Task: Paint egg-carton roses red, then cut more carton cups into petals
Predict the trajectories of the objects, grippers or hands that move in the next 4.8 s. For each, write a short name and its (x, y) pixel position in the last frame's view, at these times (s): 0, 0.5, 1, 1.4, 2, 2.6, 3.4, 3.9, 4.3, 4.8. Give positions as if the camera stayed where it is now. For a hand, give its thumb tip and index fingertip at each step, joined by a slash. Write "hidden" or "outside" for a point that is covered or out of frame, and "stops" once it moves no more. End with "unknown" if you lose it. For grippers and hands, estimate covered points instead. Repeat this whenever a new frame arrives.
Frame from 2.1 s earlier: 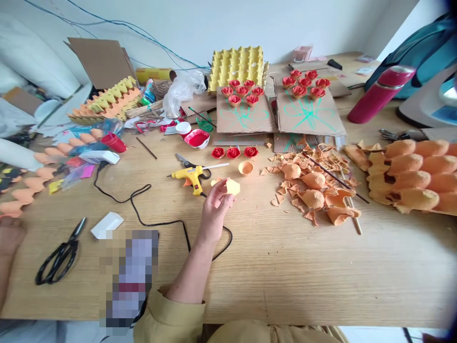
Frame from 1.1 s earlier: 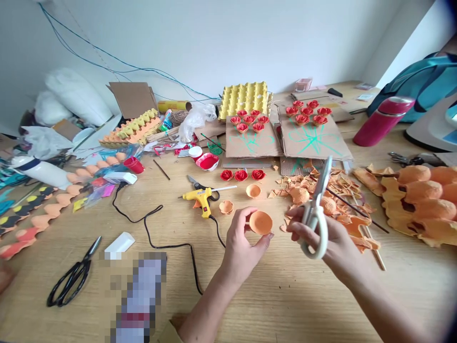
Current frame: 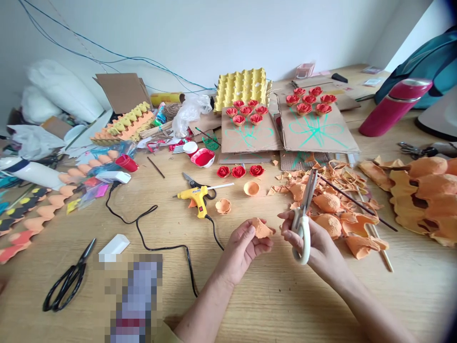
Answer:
orange egg-carton cup: (261, 229) (248, 221) (246, 221) (250, 222) (254, 224) stops
white-handled scissors: (303, 214) (281, 226) (277, 229) (275, 232) (274, 234) (273, 237) (273, 238) stops
left hand: (256, 227)/(265, 224) (242, 216)/(253, 213) (246, 223)/(243, 210) (255, 227)/(251, 215) (255, 230)/(252, 217) (254, 229)/(253, 218) (255, 234)/(251, 219) (250, 231)/(251, 216) (256, 233)/(254, 219) (254, 233)/(252, 215)
right hand: (282, 232)/(280, 221) (281, 239)/(290, 242) (279, 242)/(286, 241) (280, 242)/(281, 236) (277, 248)/(278, 235) (277, 251)/(286, 250) (275, 253)/(289, 254) (273, 255)/(290, 260) (274, 253)/(286, 254) (275, 255)/(290, 261)

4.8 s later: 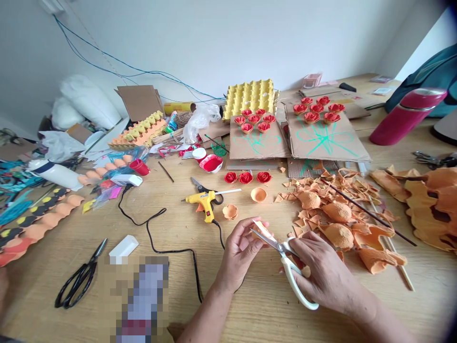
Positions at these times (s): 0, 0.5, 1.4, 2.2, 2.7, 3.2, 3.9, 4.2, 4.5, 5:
right hand: (283, 263)/(299, 271) (283, 262)/(294, 263) (283, 260)/(296, 267) (284, 257)/(298, 267) (282, 256)/(302, 268) (281, 257)/(299, 270) (283, 260)/(291, 260) (285, 261)/(295, 262) (283, 263)/(298, 269) (285, 261)/(299, 270)

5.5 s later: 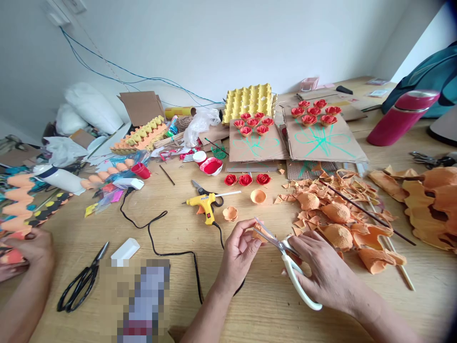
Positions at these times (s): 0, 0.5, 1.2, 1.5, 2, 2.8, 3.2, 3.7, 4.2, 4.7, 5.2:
right hand: (284, 264)/(297, 270) (284, 263)/(302, 274) (282, 265)/(297, 272) (283, 265)/(298, 274) (281, 266)/(290, 263) (284, 266)/(298, 274) (282, 271)/(289, 265) (283, 269)/(297, 275) (283, 269)/(299, 277) (282, 269)/(296, 273) (282, 267)/(299, 276)

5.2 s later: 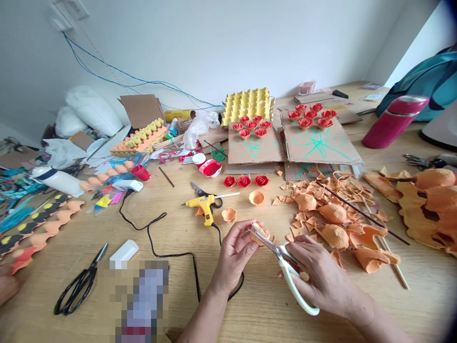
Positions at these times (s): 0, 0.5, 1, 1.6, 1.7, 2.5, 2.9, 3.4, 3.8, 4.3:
orange egg-carton cup: (259, 233) (261, 235) (257, 231) (257, 233) (259, 236) (273, 262) (274, 262) (264, 238) (257, 233) (259, 235)
white-handled scissors: (278, 252) (279, 250) (280, 250) (288, 237) (291, 233) (288, 233) (294, 233) (290, 236) (281, 239) (281, 241)
left hand: (258, 243)/(255, 225) (262, 244)/(256, 227) (259, 242)/(251, 224) (256, 235)/(255, 224) (259, 237)/(259, 228) (271, 247)/(267, 256) (268, 242)/(268, 253) (269, 245)/(265, 227) (264, 240)/(256, 224) (264, 242)/(257, 225)
right hand: (281, 267)/(296, 276) (281, 267)/(295, 273) (280, 264)/(297, 275) (284, 254)/(297, 262) (284, 253)/(294, 258) (279, 263)/(280, 258) (282, 263)/(280, 249) (287, 254)/(293, 251) (287, 253)/(289, 248) (287, 250)/(294, 252)

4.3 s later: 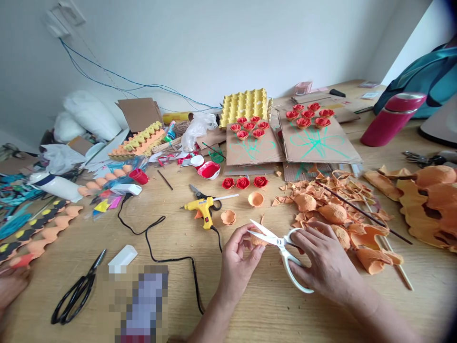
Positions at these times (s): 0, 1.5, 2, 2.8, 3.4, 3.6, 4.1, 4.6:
orange egg-carton cup: (258, 237) (256, 235) (257, 238) (257, 235) (259, 246) (262, 247) (266, 243) (273, 253)
white-handled scissors: (281, 243) (280, 242) (280, 243) (283, 239) (282, 241) (282, 240) (284, 230) (289, 232)
left hand: (263, 244)/(256, 227) (263, 242)/(255, 226) (263, 243)/(256, 227) (253, 236)/(252, 222) (250, 232)/(262, 233) (253, 235)/(260, 236) (259, 243)/(262, 229) (270, 248)/(270, 241)
right hand: (287, 253)/(294, 255) (287, 254)/(289, 250) (286, 255)/(297, 260) (284, 253)/(297, 267) (280, 255)/(291, 268) (279, 257)/(289, 268) (284, 251)/(289, 261) (277, 263)/(282, 254)

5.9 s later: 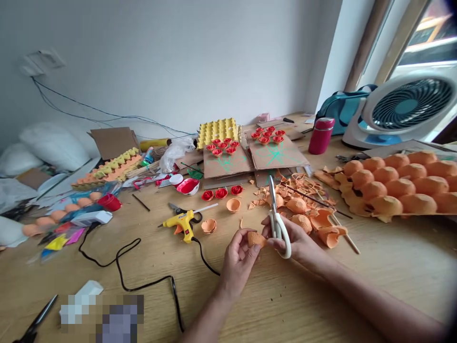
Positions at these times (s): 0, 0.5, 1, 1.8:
orange egg-carton cup: (256, 239) (252, 241) (242, 239) (242, 240)
white-handled scissors: (275, 215) (271, 224) (264, 240) (266, 238)
left hand: (263, 244)/(257, 236) (257, 244)/(252, 238) (250, 241)/(244, 237) (248, 242)/(243, 237)
right hand: (266, 244)/(264, 229) (272, 245)/(278, 244) (272, 253)/(275, 246) (274, 247)/(278, 244)

